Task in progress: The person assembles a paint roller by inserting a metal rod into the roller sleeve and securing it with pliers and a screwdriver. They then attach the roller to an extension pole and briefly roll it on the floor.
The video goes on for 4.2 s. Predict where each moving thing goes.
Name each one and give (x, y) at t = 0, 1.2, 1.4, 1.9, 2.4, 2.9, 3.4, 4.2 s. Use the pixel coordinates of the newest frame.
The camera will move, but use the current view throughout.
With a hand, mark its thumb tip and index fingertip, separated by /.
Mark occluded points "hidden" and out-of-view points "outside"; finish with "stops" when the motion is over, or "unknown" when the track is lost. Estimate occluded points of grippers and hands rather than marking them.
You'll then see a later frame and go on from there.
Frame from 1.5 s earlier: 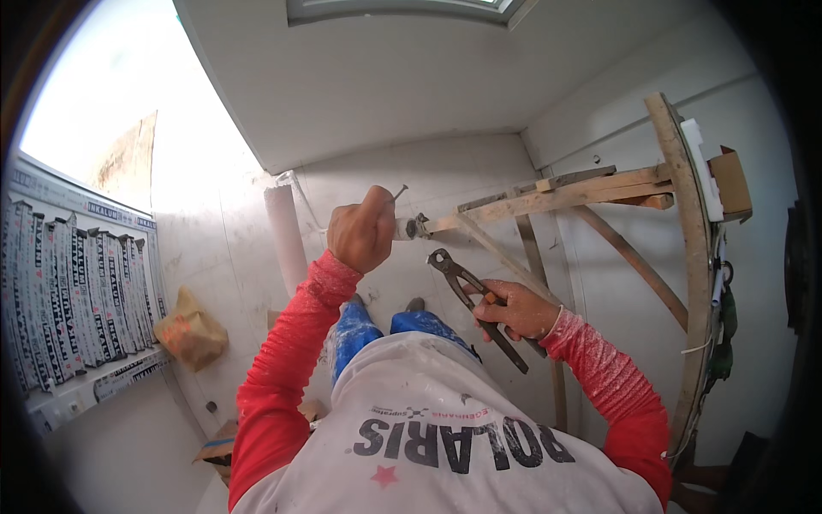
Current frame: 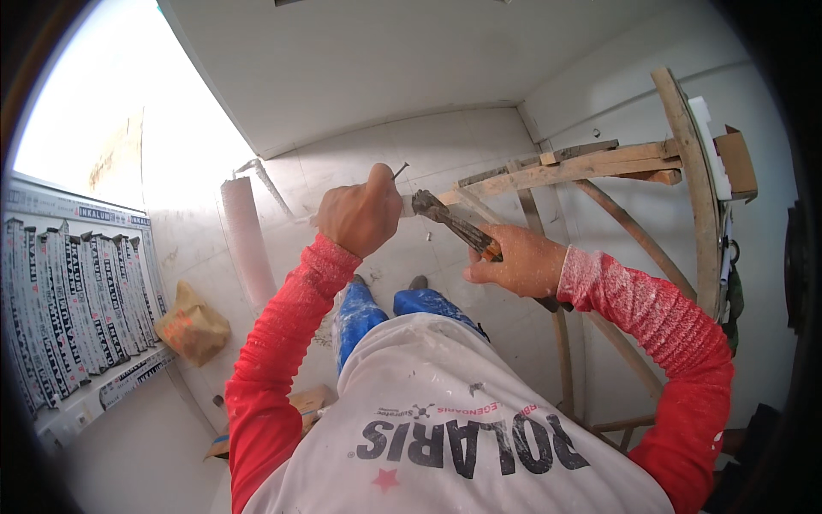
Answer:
paint roller with white handle: (245, 234) (253, 257) (238, 261) (229, 260) (231, 262) (254, 273) (250, 278) (248, 278)
dark metal pliers: (473, 238) (441, 259) (439, 259) (436, 288) (424, 278) (422, 263) (434, 287) (455, 332)
long dark screw: (399, 171) (354, 195) (358, 205) (373, 226) (367, 217) (333, 197) (368, 231) (397, 274)
left hand: (384, 187)/(381, 183) (344, 208)/(342, 208) (346, 217)/(344, 215) (356, 242)/(355, 239) (353, 233)/(347, 230) (319, 210)/(327, 218) (351, 241)/(354, 243) (382, 286)/(376, 280)
right hand: (474, 272)/(478, 258) (454, 280)/(450, 273) (448, 280)/(449, 273) (450, 313)/(451, 304) (438, 309)/(426, 284) (447, 289)/(429, 251) (446, 315)/(448, 312) (465, 353)/(459, 349)

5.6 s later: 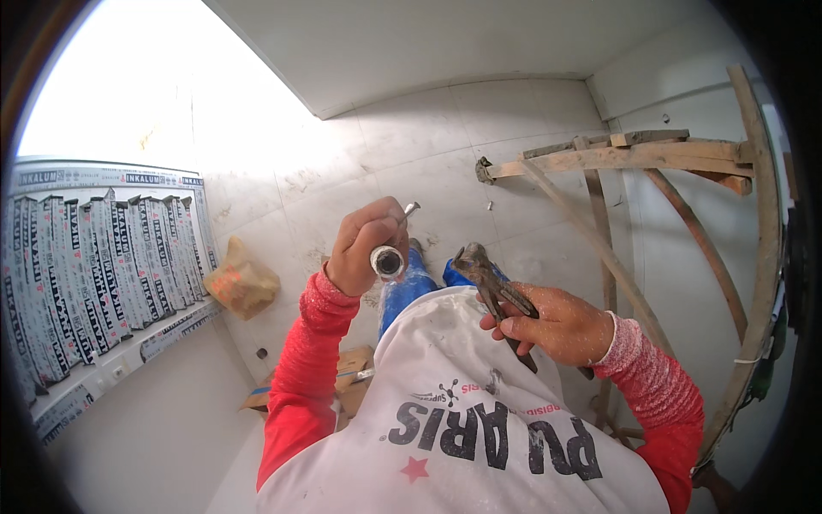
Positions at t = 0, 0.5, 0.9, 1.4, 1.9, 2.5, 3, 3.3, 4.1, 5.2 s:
paint roller with white handle: (387, 261) (416, 276) (349, 260) (333, 255) (362, 221) (339, 213) (326, 202) (289, 251) (309, 238) (275, 183)
dark metal pliers: (498, 293) (499, 315) (507, 333) (511, 361) (518, 359) (520, 318) (522, 247) (478, 253) (479, 261) (478, 294)
long dark screw: (411, 209) (446, 229) (467, 266) (490, 308) (506, 286) (494, 239) (485, 193) (459, 185) (369, 162) (420, 205)
left hand: (387, 224)/(390, 245) (419, 240)/(425, 254) (460, 277)/(464, 287) (470, 305)/(469, 310) (481, 289)/(478, 289) (482, 253)/(474, 251) (482, 205)/(469, 206) (405, 154)/(399, 160) (367, 184)/(367, 198) (396, 220)/(398, 219)
right hand: (506, 327)/(491, 308) (519, 343)/(493, 334) (535, 355)/(519, 357) (508, 381)/(539, 401) (505, 390)/(523, 392) (516, 338)/(529, 350) (537, 259)/(549, 254) (500, 260)/(511, 255) (478, 285)/(479, 283) (479, 328)/(477, 324)

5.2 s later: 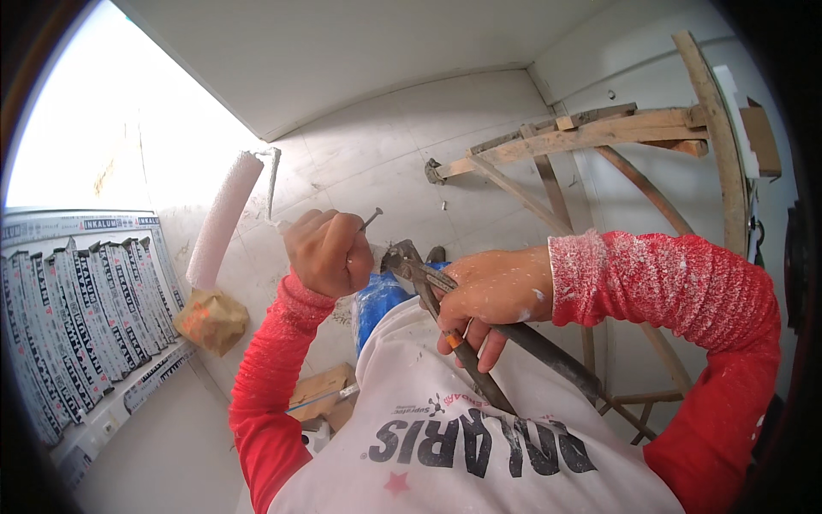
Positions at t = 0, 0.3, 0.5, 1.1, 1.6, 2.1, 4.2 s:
paint roller with white handle: (225, 216) (215, 223) (208, 228) (214, 229) (241, 266) (423, 187) (405, 291)
dark metal pliers: (443, 298) (435, 297) (434, 300) (439, 262) (492, 230) (519, 297) hidden
long dark screw: (371, 218) (368, 214) (367, 212) (368, 187) (297, 148) (390, 143) (272, 259)
left hand: (349, 236)/(351, 236) (347, 236)/(346, 235) (346, 236)/(347, 233) (348, 212)/(348, 211) (285, 168)/(299, 181) (370, 160)/(377, 181) (268, 292)/(296, 290)
right hand: (450, 332)/(447, 328) (445, 318)/(440, 320) (437, 322)/(437, 330) (426, 288)/(434, 287) (476, 243)/(467, 239) (506, 300)/(503, 296) unknown

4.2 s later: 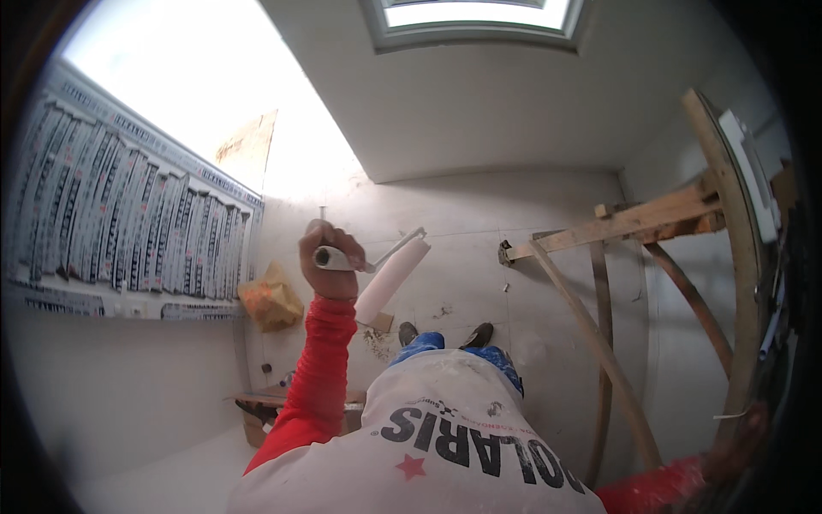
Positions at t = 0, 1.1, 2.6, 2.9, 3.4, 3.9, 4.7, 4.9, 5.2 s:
paint roller with white handle: (392, 274) (255, 232) (235, 80) (245, 69) (255, 56) (253, 50) stops
long dark screw: (322, 215) (186, 215) hidden hidden hidden hidden (228, 50) (230, 48) (233, 44)
left hand: (312, 231)/(327, 238) (190, 216)/(190, 213) (205, 84)/(204, 80) (215, 70)/(216, 68) (228, 62)/(234, 57) (227, 60)/(233, 53) (228, 49)/(229, 46) stops

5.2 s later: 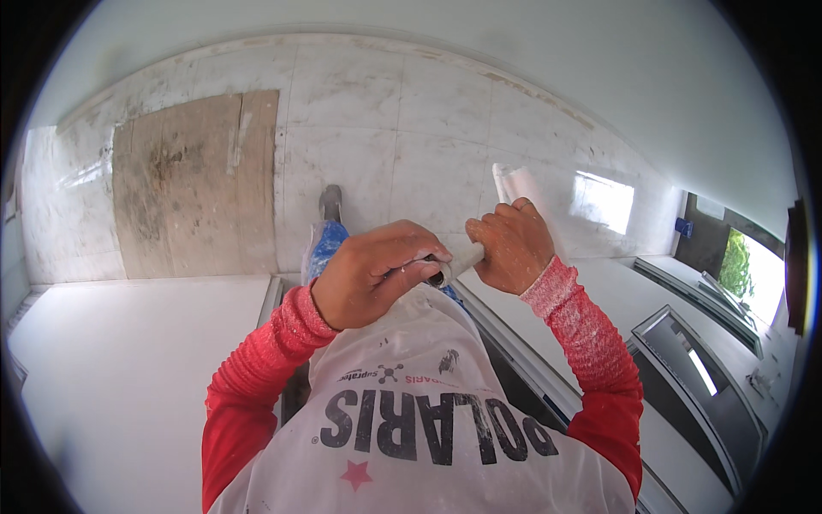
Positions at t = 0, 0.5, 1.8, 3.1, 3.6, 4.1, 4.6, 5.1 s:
paint roller with white handle: (473, 254) (498, 195) hidden (546, 450) (557, 449) (564, 446) (560, 456) (557, 464)
long dark screw: (428, 260) hidden hidden hidden (579, 440) hidden hidden hidden
left hand: (427, 270)/(439, 258) (456, 252)/(463, 284) (493, 410)/(490, 401) (553, 453)/(549, 454) (580, 441)/(573, 441) (572, 446)/(570, 440) (564, 464)/(566, 457) (558, 473)/(563, 468)
right hand: (485, 252)/(484, 244) (460, 248)/(467, 246) (490, 408)/(486, 403) (542, 446)/(542, 444) (565, 454)/(566, 452) (574, 458)/(575, 454) (566, 469)/(566, 465) (561, 473)/(562, 470)

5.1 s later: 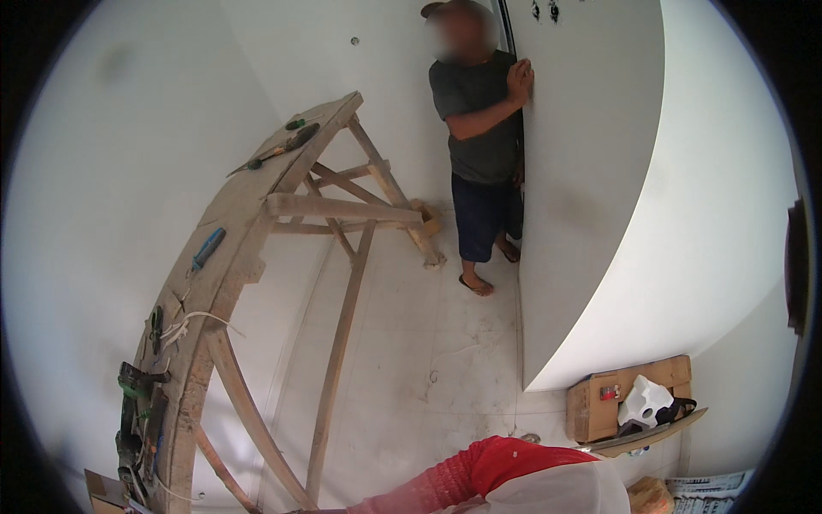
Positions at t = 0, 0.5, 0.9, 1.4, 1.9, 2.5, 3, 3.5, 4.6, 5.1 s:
dark metal pliers: (155, 418) (155, 418) (158, 416) (146, 405) outside outside outside outside outside outside
right hand: outside outside (167, 422)/(152, 409) (161, 425)/(150, 396) outside outside outside outside outside outside

